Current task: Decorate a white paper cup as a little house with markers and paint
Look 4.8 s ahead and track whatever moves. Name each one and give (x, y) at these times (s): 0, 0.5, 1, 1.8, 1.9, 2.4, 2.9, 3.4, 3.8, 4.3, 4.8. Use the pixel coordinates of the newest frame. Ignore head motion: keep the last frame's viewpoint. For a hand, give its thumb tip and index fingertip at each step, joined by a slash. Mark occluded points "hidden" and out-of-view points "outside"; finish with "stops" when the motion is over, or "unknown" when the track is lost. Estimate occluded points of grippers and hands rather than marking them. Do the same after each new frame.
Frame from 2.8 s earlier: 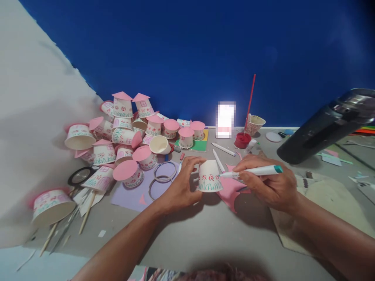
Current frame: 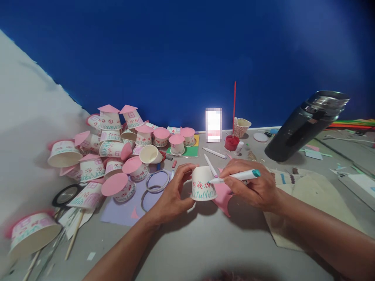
white marker with green end: (236, 177) (237, 179) (239, 178) (238, 180) (235, 181) (245, 169) (243, 175) (242, 175) (242, 174) (244, 174) (241, 175)
left hand: (196, 199)/(198, 168) (197, 200)/(196, 168) (197, 200)/(196, 167) (195, 200)/(196, 168) (195, 200)/(197, 168) (201, 198)/(197, 167) (201, 198)/(195, 165) (201, 198)/(195, 165) (202, 200)/(196, 166) stops
right hand: (227, 177)/(221, 182) (228, 176)/(222, 183) (228, 177)/(222, 184) (226, 181)/(220, 186) (226, 181)/(220, 187) (234, 170)/(227, 172) (233, 176)/(225, 179) (231, 177)/(223, 179) (232, 174)/(225, 178) (234, 174)/(225, 177) (231, 176)/(222, 179)

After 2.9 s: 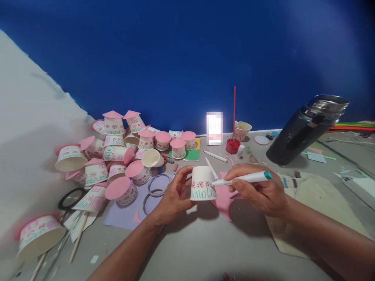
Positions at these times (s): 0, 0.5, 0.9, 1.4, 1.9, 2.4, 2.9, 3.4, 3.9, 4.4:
white marker with green end: (242, 180) (242, 180) (241, 179) (243, 179) (240, 180) (240, 181) (238, 184) (242, 181) (247, 178) (221, 175)
left hand: (202, 202)/(196, 169) (202, 203)/(196, 169) (203, 205)/(197, 170) (203, 205)/(198, 170) (204, 205)/(200, 171) (203, 206)/(200, 173) (203, 205)/(200, 172) (203, 204)/(199, 171) (202, 208)/(197, 171) (206, 219)/(198, 173)
right hand: (232, 180)/(224, 183) (231, 181)/(223, 184) (232, 179)/(225, 182) (233, 179)/(225, 182) (231, 181)/(222, 184) (229, 183)/(222, 187) (230, 186)/(223, 190) (231, 183)/(224, 187) (238, 180)/(233, 185) (213, 202)/(207, 169)

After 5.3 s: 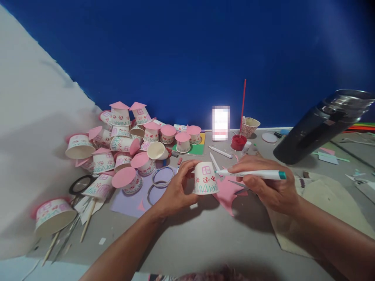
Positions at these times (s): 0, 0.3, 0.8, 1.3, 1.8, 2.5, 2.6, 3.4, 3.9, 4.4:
white marker with green end: (252, 174) (244, 176) (239, 179) (237, 182) (236, 179) (239, 180) (237, 180) (247, 174) stops
right hand: (244, 177)/(230, 177) (232, 175)/(229, 181) (227, 179)/(224, 184) (224, 183)/(222, 186) (225, 180)/(223, 186) (227, 179)/(225, 187) (226, 180)/(224, 186) (235, 172)/(231, 181) stops

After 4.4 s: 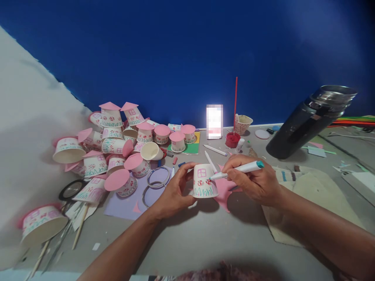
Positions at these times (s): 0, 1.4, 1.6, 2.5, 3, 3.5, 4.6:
white paper cup with house drawings: (205, 181) (204, 180) (204, 180) (195, 168) (191, 165) (193, 159) (193, 160)
white marker with green end: hidden hidden hidden (225, 149) (225, 142) (236, 139) (216, 146)
left hand: (199, 200)/(198, 168) (200, 199)/(199, 168) (200, 199)/(199, 168) (197, 181)/(188, 156) (190, 175)/(183, 154) (189, 168)/(195, 154) (181, 175)/(183, 172)
right hand: (226, 169)/(224, 178) (222, 174)/(219, 182) (224, 174)/(222, 183) (218, 165)/(213, 152) (221, 162)/(217, 152) (226, 152)/(221, 149) (219, 166)/(212, 168)

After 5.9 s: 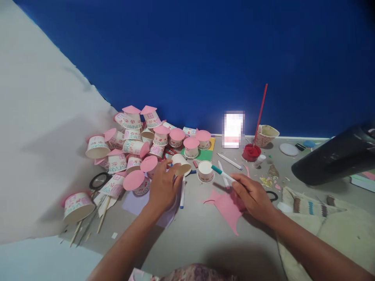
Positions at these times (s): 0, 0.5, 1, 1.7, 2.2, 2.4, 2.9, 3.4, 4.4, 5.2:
white marker with green end: (229, 178) (232, 174) (232, 173) (245, 173) (242, 176) stops
green marker cap: (216, 169) (219, 166) (221, 164) (236, 168) (234, 170) stops
open paper cup without roof: (181, 165) (169, 152) (171, 158) stops
blue marker cap: (193, 172) (193, 172) (193, 172) (184, 175) (192, 197) (195, 195) (179, 186) (182, 194) (190, 201) (220, 182)
white marker with blue end: (183, 194) (183, 194) (183, 194) (183, 194) (183, 194) (183, 194) (183, 194) (183, 194) (205, 203) (230, 186)
white marker with pink end: (224, 174) (224, 174) (224, 174) (224, 174) (227, 170) (220, 197) (227, 186) (232, 179) stops
left hand: (178, 173)/(179, 166) (162, 145)/(164, 149) (167, 147)/(170, 147) (183, 176)/(183, 176) (192, 197)/(194, 197) (196, 198)/(197, 196) (184, 191)/(182, 189) (184, 196)/(183, 197) (193, 201)/(194, 199) (189, 179)/(187, 187)
right hand: (233, 183)/(225, 183) (236, 178)/(228, 178) (237, 176)/(231, 176) (249, 177)/(246, 175) (235, 178)/(237, 180) (236, 199)/(229, 202) (237, 193)/(231, 193) (199, 201)/(205, 195) (214, 206)/(207, 206) (234, 188)/(233, 188)

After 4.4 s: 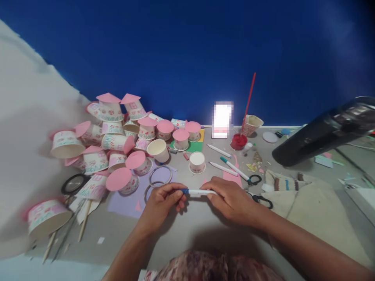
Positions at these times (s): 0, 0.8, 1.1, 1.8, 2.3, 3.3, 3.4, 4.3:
blue marker cap: (185, 192) (212, 171) stops
white marker with blue end: (202, 192) (222, 174) (226, 175) stops
white marker with red tip: (219, 151) (219, 151) (219, 151) (216, 148) (251, 164) (253, 190) (251, 192) (215, 203)
pinkish-red marker cap: (186, 156) (186, 156) (186, 156) (184, 156) (212, 180) (218, 183) (220, 184) hidden
left hand: (189, 191)/(188, 190) (182, 171)/(181, 179) (180, 161)/(174, 176) (179, 158)/(183, 158) (211, 173)/(213, 175) (227, 184)/(218, 180) (228, 182)/(223, 181) (175, 184)/(206, 199)
right hand: (209, 193)/(202, 194) (225, 176)/(224, 175) (227, 162)/(230, 166) (224, 150)/(223, 153) (264, 165)/(256, 168) (251, 188)/(247, 190) (249, 192)/(246, 195) (223, 209)/(215, 209)

